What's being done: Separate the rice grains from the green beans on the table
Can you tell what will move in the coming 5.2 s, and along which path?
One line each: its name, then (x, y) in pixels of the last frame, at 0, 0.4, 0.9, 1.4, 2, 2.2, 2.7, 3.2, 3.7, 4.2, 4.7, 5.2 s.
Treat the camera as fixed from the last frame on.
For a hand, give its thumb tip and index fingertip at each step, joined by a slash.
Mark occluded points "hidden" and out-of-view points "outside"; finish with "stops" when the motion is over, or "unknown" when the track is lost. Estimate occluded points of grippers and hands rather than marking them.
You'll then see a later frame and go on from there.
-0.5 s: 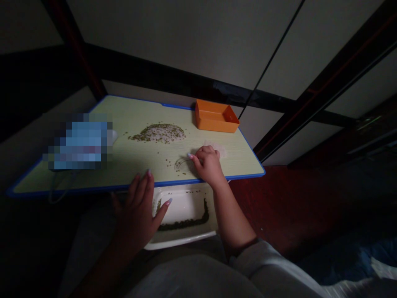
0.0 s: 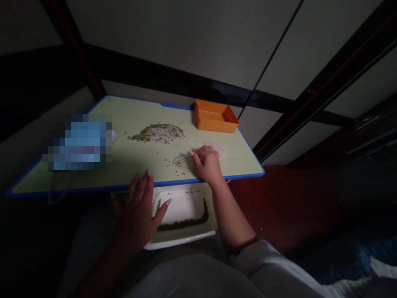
clear plastic scraper: (182, 158) (189, 158) (185, 160) (189, 157) (188, 157) (188, 156) (192, 155) (192, 154) (205, 146) (196, 151) (189, 154) (187, 156)
right hand: (192, 153)/(194, 161) (196, 153)/(198, 160) (192, 155)/(195, 162) (195, 153)/(198, 160) (194, 153)/(196, 159) (195, 153)/(197, 159) (199, 152)/(201, 158) (199, 150)/(202, 157) (214, 143)/(214, 149) (200, 148)/(204, 155) (192, 153)/(198, 159) (196, 160)/(192, 159)

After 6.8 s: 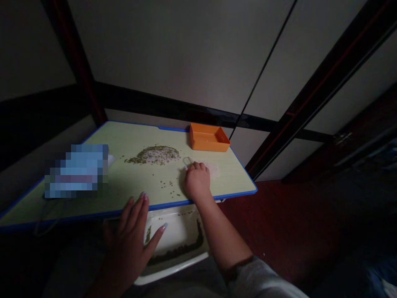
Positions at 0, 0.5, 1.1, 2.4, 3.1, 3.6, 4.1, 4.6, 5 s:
clear plastic scraper: (187, 162) (185, 166) (186, 171) (188, 167) (182, 174) (181, 175) (179, 177) (177, 182) (176, 186)
right hand: (187, 170)/(189, 170) (193, 169)/(189, 163) (196, 172)/(194, 169) (197, 168)/(195, 167) (191, 172)/(190, 172) (190, 173)/(188, 172) (189, 174)/(187, 173) (185, 179)/(184, 176) (183, 185)/(181, 179)

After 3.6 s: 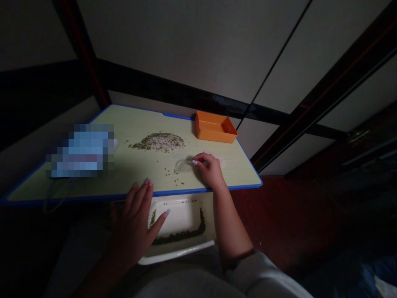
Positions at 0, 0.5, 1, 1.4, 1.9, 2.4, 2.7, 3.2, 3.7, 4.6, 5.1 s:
clear plastic scraper: (185, 164) (183, 165) (180, 170) (179, 174) (179, 178) (175, 179) (178, 178) (178, 178) (162, 176) (169, 174) (183, 157)
left hand: (161, 210)/(152, 184) (161, 209)/(152, 184) (161, 209)/(152, 184) (161, 209)/(152, 184) (161, 209)/(153, 184) (162, 209)/(152, 183) (162, 209)/(153, 182) (162, 208)/(153, 183) (160, 208)/(145, 183) (158, 209)/(143, 186) (159, 208)/(143, 185)
right hand: (194, 162)/(192, 161) (193, 163)/(191, 162) (189, 167)/(188, 165) (186, 174)/(185, 168) (186, 178)/(185, 173) (182, 178)/(181, 175) (186, 177)/(183, 173) (186, 176)/(184, 173) (171, 176)/(171, 171) (181, 173)/(180, 169) (190, 159)/(191, 159)

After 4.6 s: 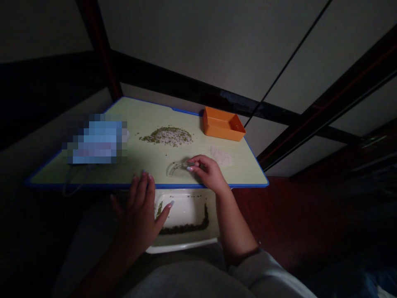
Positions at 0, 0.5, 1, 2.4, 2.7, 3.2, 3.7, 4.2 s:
clear plastic scraper: (177, 167) (191, 152) (184, 154) (187, 154) (187, 155) (187, 155) (191, 150) (184, 152)
left hand: (166, 201)/(153, 177) (167, 199)/(152, 177) (157, 211)/(152, 185) (153, 217)/(147, 193) (154, 212)/(146, 197) (152, 212)/(146, 192) (151, 214)/(143, 192) (147, 226)/(139, 203)
right hand: (189, 167)/(188, 164) (198, 155)/(199, 154) (190, 157)/(190, 158) (196, 155)/(194, 156) (196, 155)/(193, 157) (196, 155)/(193, 157) (202, 151)/(199, 154) (196, 153)/(194, 157)

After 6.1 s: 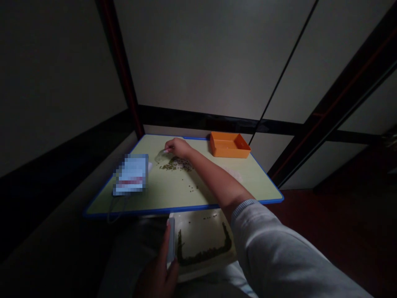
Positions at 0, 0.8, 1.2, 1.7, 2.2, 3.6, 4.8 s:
clear plastic scraper: (161, 156) (160, 160) (160, 165) (162, 168) (167, 172) (185, 180) (199, 165)
right hand: (165, 152)/(166, 153) (167, 157)/(166, 158) (167, 161)/(166, 162) (168, 164)/(167, 165) (173, 168)/(171, 169) (191, 175)/(188, 177) (205, 165)/(204, 165)

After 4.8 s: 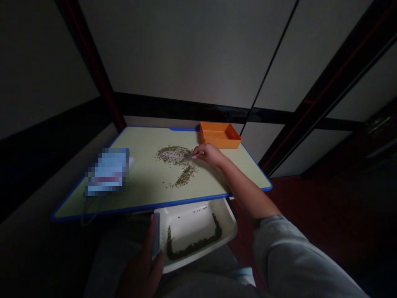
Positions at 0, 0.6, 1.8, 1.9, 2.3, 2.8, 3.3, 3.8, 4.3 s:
clear plastic scraper: (187, 158) (185, 167) (204, 166) (201, 167) (197, 173) (198, 168) (183, 168) (188, 169) (185, 168)
left hand: (159, 246)/(151, 224) (158, 245)/(150, 223) (159, 247)/(150, 224) (159, 247)/(151, 224) (160, 248)/(152, 223) (159, 249)/(152, 223) (160, 250)/(154, 221) (162, 250)/(156, 222) (167, 233)/(159, 216)
right hand: (193, 157)/(193, 158) (193, 165)/(192, 166) (210, 166)/(210, 168) (207, 168)/(208, 169) (201, 174)/(203, 176) (203, 171)/(204, 173) (187, 171)/(191, 173) (196, 169)/(196, 175) (192, 171)/(193, 177)

